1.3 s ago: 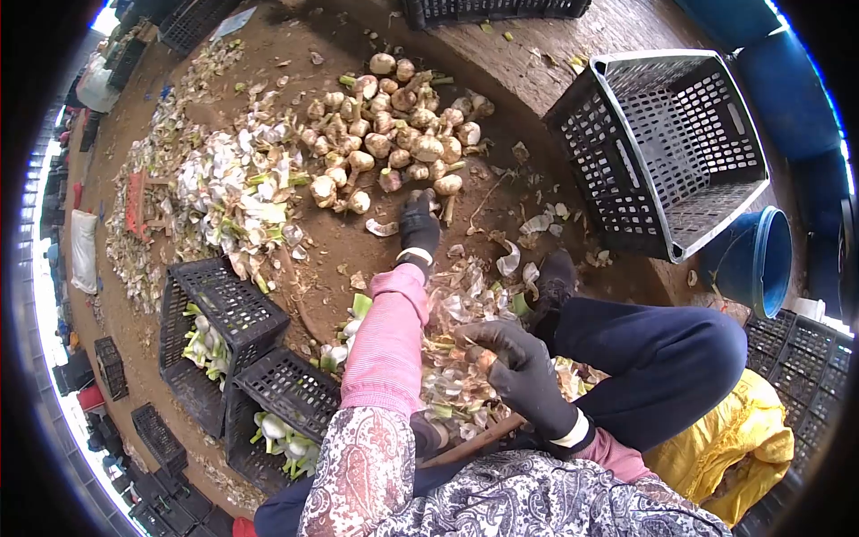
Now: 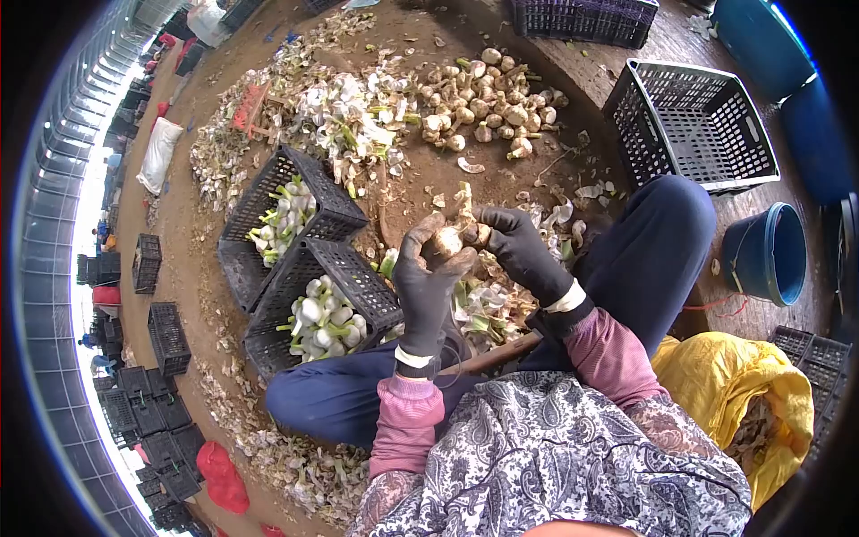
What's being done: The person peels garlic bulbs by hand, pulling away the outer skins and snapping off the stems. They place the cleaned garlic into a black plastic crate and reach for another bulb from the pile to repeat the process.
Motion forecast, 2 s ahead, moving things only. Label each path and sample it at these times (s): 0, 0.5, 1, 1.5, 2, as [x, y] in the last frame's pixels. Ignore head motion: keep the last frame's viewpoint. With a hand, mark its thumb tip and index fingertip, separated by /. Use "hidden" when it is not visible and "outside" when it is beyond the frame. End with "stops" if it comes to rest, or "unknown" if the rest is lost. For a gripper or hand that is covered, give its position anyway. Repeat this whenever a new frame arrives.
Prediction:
garlic bulb with stem: [447, 242] [455, 239] [448, 242] [465, 247] [438, 268]
left hand: [470, 253]/[439, 221] [477, 255]/[446, 216] [431, 242]/[449, 220] [443, 221]/[477, 229] [413, 266]/[441, 233]
right hand: [467, 232]/[457, 223] [471, 232]/[461, 225] [477, 242]/[474, 233] [482, 244]/[481, 240] [491, 237]/[484, 224]

